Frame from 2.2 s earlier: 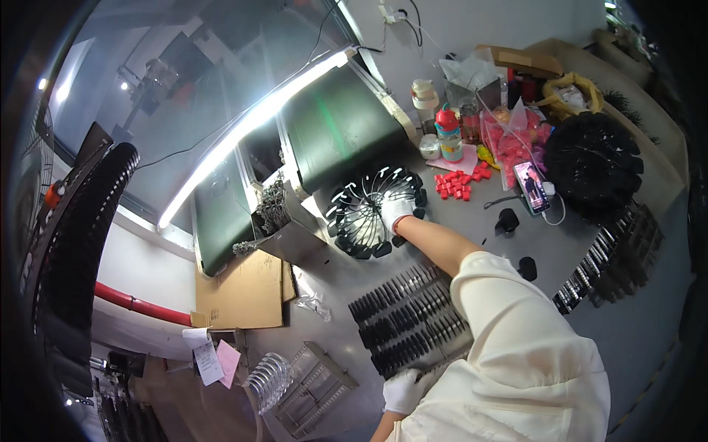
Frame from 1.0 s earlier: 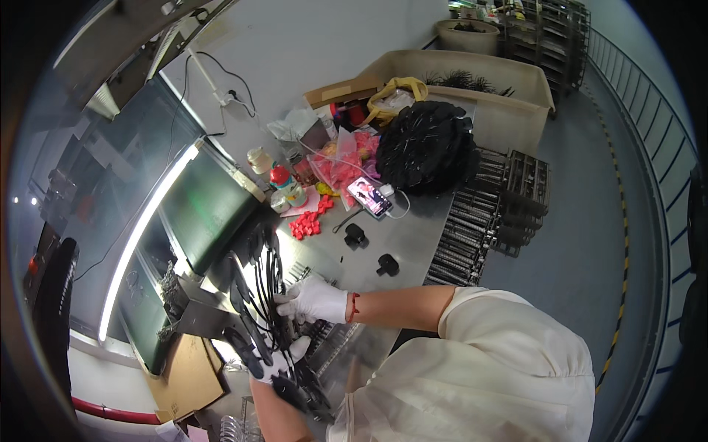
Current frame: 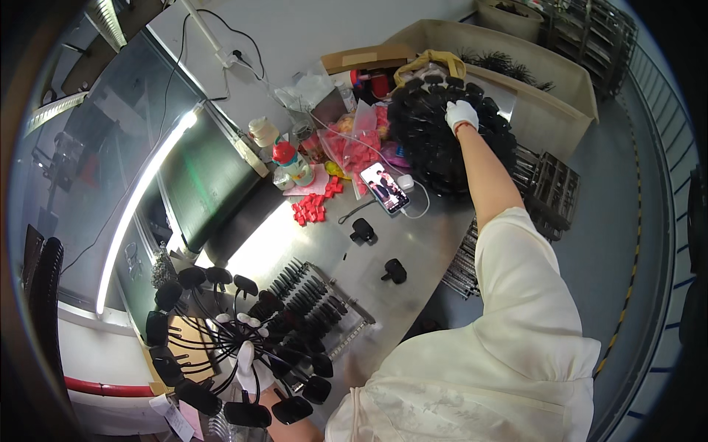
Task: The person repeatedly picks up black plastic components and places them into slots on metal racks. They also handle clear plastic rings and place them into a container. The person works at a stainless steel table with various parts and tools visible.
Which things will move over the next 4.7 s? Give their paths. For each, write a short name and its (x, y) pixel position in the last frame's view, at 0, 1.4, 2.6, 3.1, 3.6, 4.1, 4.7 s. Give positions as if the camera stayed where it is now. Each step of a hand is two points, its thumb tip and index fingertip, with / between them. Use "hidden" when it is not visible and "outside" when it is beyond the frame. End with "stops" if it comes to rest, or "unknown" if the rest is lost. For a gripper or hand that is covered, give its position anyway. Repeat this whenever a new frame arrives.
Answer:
black spoked plastic sprue wheel: (240, 343) (226, 411) (306, 420) (271, 419) (242, 396) (284, 390) (273, 418)
black spoked wheel with oval parts: (448, 122) (457, 149) stops
left hand: (249, 346)/(225, 319) (255, 441)/(226, 392) (312, 441)/(301, 399) (261, 432)/(259, 397) (245, 404)/(246, 382) (295, 408)/(271, 358) (271, 406)/(291, 384)
right hand: (445, 100)/(451, 104) (241, 345)/(222, 336) (348, 360)/(345, 365) (250, 353)/(229, 363) (323, 333)/(302, 337) (335, 353)/(314, 349) (263, 372)/(226, 369)

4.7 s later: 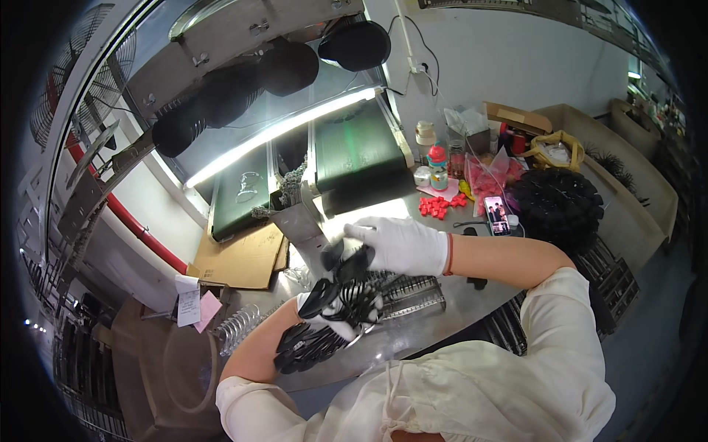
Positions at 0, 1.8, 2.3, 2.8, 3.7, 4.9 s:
black spoked plastic sprue wheel: (345, 309) (372, 266) (357, 272) (354, 272) (362, 263) (414, 277)
bunch of black oval plastic covers: hidden (382, 252) (371, 275) (380, 288) (390, 306) (402, 324)
left hand: (355, 296)/(376, 295) (375, 271)/(372, 231) (365, 267)/(353, 242) (363, 262)/(342, 235) (392, 268)/(362, 230) (411, 280)/(438, 247)
right hand: (377, 261)/(354, 240) (388, 257)/(389, 236) (371, 290)/(362, 273) (372, 291)/(366, 283) (384, 311)/(376, 304) (401, 317)/(395, 321)

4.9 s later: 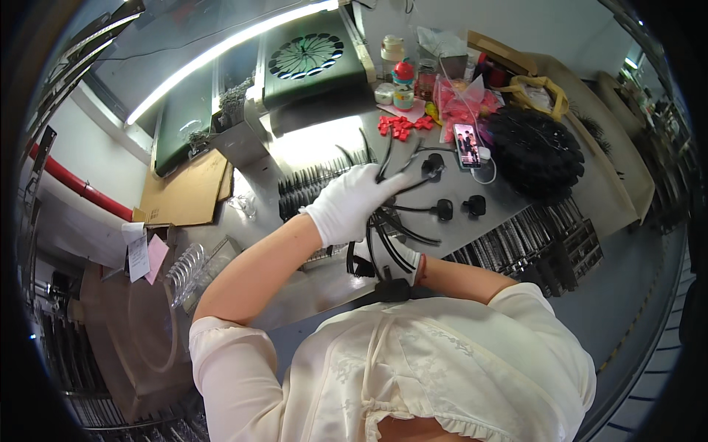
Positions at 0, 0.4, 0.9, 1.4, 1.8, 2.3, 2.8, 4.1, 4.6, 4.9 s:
black spoked plastic sprue wheel: (374, 208) (396, 206) (465, 18) hidden hidden hidden hidden hidden hidden hidden
bunch of black oval plastic covers: (360, 260) (384, 262) (411, 264) (360, 258) (325, 252) (321, 261) (322, 279) (287, 261) (297, 261) (311, 255)
left hand: (371, 210)/(405, 174) (383, 211)/(423, 203) (417, 49)/(432, 60) (369, 261)/(380, 267) (332, 268)/(349, 266) (334, 271)/(344, 266) (337, 287)/(350, 283) (301, 269)/(304, 266) stops
right hand: (357, 252)/(350, 256) (377, 272)/(361, 263) (392, 249)/(394, 249) (368, 269)/(367, 250) (317, 265)/(315, 254) (318, 270)/(311, 257) (332, 294)/(321, 261) (300, 271)/(288, 261) (312, 268)/(299, 257) (335, 263)/(321, 248)

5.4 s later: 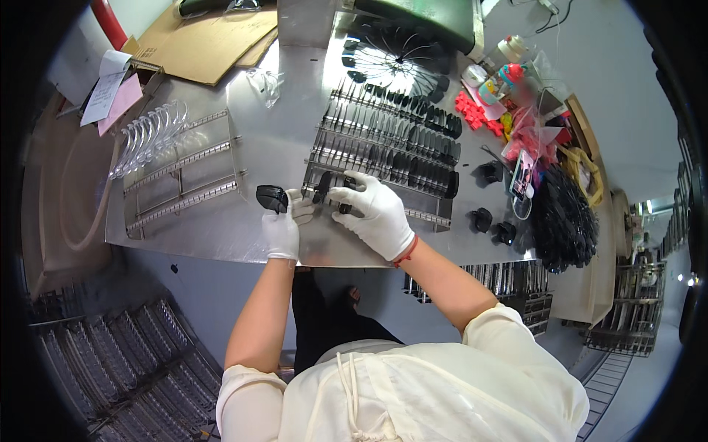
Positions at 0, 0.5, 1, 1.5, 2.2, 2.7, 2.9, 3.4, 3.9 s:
black oval plastic covers: (272, 199) (333, 244) (374, 292) (411, 209) (406, 212) (401, 207) stops
single black oval plastic cover: hidden (385, 233) (394, 234) (393, 236) (388, 251) (384, 263) (437, 280) (472, 219) hidden
left hand: (289, 192)/(296, 191) (328, 211)/(337, 185) (373, 292)/(387, 289) (386, 252)/(387, 226) (365, 267)/(377, 256) (360, 271)/(366, 258) (392, 285)/(395, 277) (371, 252)/(375, 244) (353, 220)/(357, 214)
right hand: (341, 216)/(338, 193) (382, 229)/(381, 194) (374, 312)/(357, 270) (400, 224)/(407, 193) (402, 234)/(402, 214) (426, 243)/(433, 206) (417, 283)/(424, 250) (459, 225)/(457, 218) (450, 215)/(448, 214)

